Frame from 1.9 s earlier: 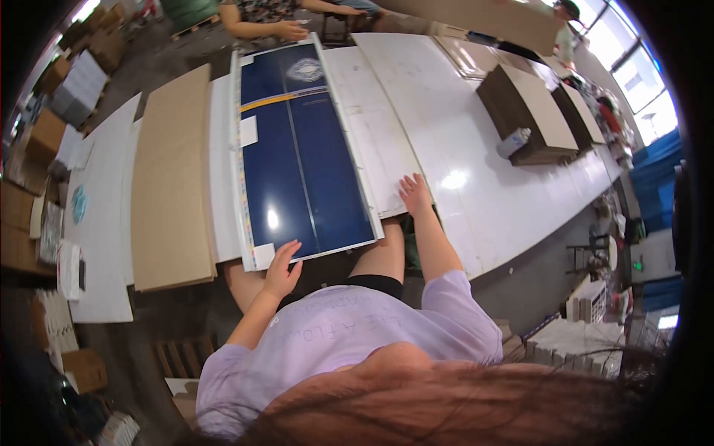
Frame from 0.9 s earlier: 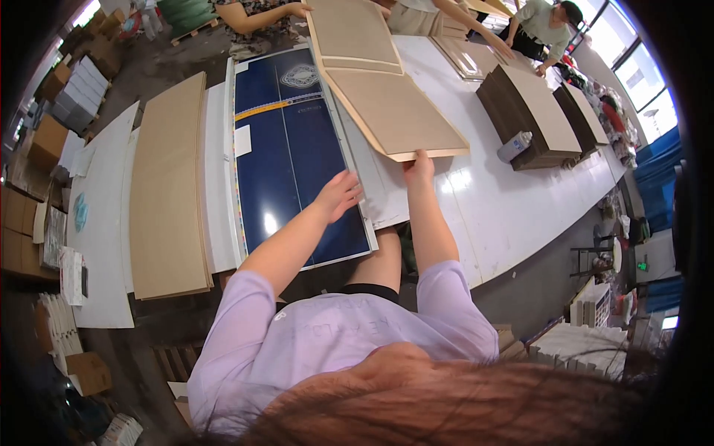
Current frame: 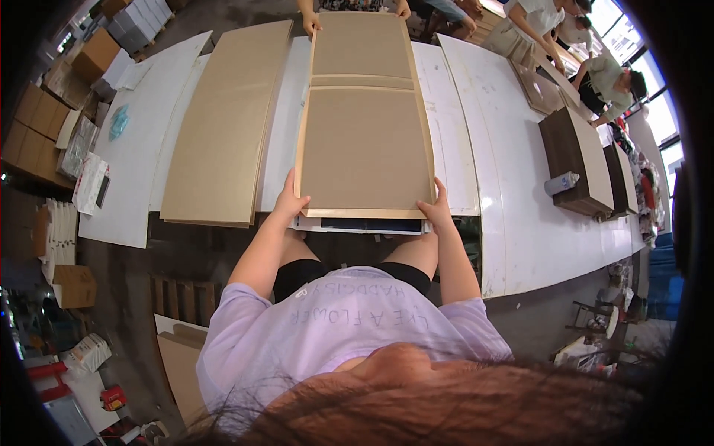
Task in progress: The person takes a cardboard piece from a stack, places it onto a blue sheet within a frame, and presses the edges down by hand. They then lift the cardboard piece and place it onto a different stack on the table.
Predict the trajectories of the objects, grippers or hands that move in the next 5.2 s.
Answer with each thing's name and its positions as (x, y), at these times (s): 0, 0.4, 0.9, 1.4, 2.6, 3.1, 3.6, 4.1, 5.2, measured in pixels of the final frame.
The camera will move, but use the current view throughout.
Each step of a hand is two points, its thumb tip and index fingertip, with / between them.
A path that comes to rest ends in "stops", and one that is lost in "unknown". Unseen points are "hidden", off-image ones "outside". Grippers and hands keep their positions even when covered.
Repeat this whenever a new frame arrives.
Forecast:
brown folding cardboard panel: (364, 114) (359, 123) (361, 124) (360, 119) (364, 111) (372, 111) (371, 89) (377, 84) (358, 86)
left hand: (306, 194)/(294, 175) (302, 196)/(305, 181) (309, 184)/(306, 167) (301, 191)/(288, 168) (301, 194)/(285, 170) (305, 220)/(311, 189) (289, 134)/(293, 127) (280, 127)/(281, 121) (284, 124)/(277, 120)
right hand: (420, 202)/(436, 179) (413, 209)/(412, 193) (412, 199)/(416, 194) (417, 194)/(428, 175) (389, 198)/(392, 179) (366, 215)/(369, 212) (447, 169)/(459, 138) (458, 149)/(463, 141) (468, 143)/(470, 142)

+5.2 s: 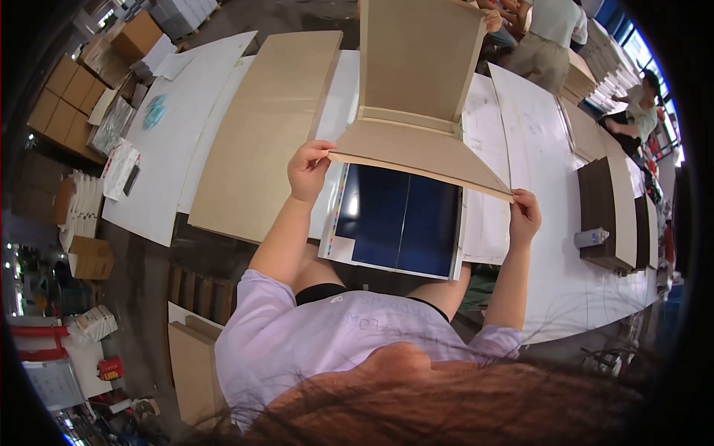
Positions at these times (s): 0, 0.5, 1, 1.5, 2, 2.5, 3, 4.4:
brown folding cardboard panel: (411, 123) (414, 100) (419, 88) (426, 79) (433, 80) (441, 80) (437, 103) (407, 149)
left hand: (329, 156)/(323, 153) (336, 97)/(331, 99) (354, 85)/(352, 80) (371, 82)/(366, 74) (426, 92)/(423, 82) (435, 93)/(424, 87) (429, 119)/(415, 112) (385, 237)/(397, 224)
right hand: (512, 199)/(515, 200) (512, 140)/(531, 133) (397, 91)/(404, 87) (407, 88)/(406, 74) (448, 102)/(452, 85) (505, 111)/(499, 103) (500, 139)/(523, 111) (473, 235)/(463, 247)

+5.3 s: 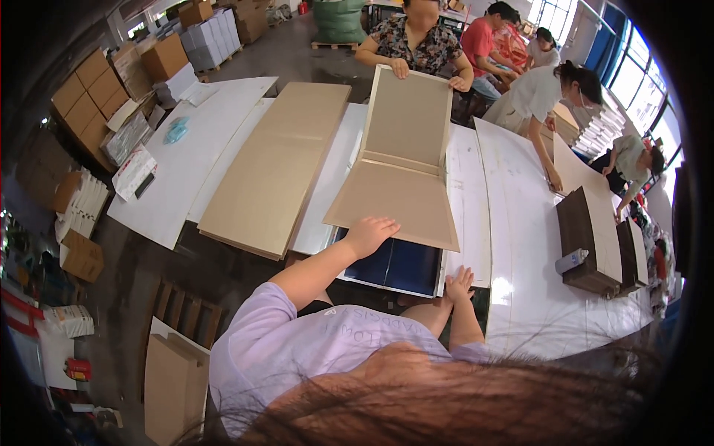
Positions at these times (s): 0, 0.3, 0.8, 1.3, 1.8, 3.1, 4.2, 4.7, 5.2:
brown folding cardboard panel: (398, 171) (400, 167) (308, 121) (278, 163) stops

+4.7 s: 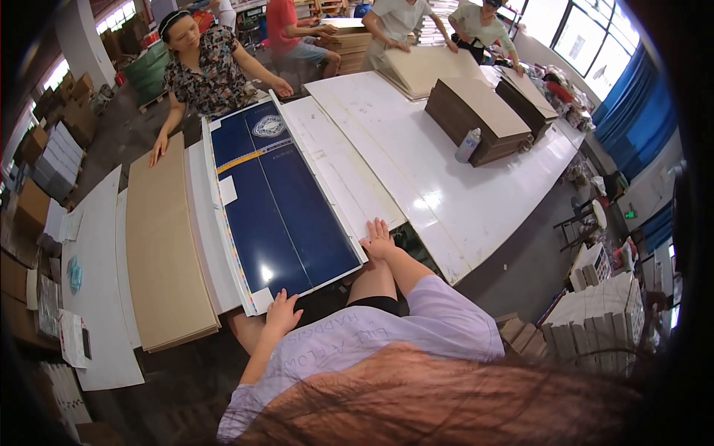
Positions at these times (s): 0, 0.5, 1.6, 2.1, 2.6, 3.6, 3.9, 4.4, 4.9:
brown folding cardboard panel: (430, 67) (430, 67) (334, 119) (321, 143) (268, 171) (224, 223) (232, 223) (240, 223) (237, 221)
left hand: (300, 312)/(295, 295) (301, 312)/(296, 295) (330, 209)/(323, 205) (350, 193)/(323, 186) (317, 228)/(284, 211) (239, 268)/(231, 268) (246, 292)/(239, 280) (253, 298)/(244, 283) (270, 280)/(260, 265)

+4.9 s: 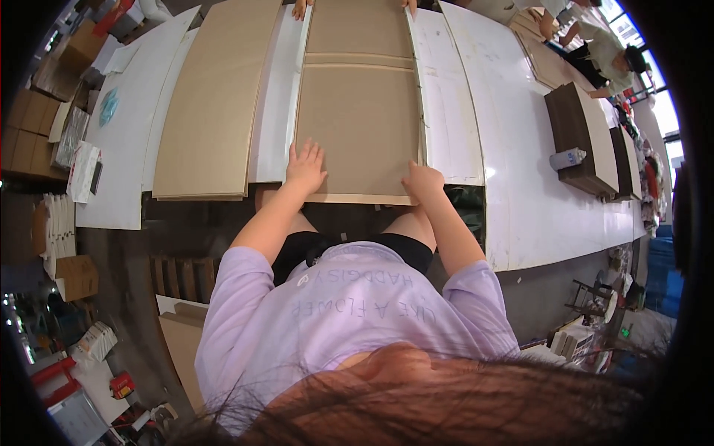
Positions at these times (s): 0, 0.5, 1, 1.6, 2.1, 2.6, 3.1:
brown folding cardboard panel: (359, 91) (359, 93) (362, 96) (365, 106) (364, 98) (355, 90) (354, 91)
left hand: (321, 169)/(318, 150) (294, 153)/(283, 140) (313, 156)/(301, 135) (341, 163)/(341, 141) (307, 154)/(292, 136) (290, 151)/(282, 136) (288, 180)/(279, 158)
right hand: (409, 182)/(415, 165) (427, 158)/(433, 145) (424, 161)/(431, 139) (427, 165)/(422, 162) (433, 140)/(434, 130) (412, 146)/(416, 128) (368, 202)/(366, 187)

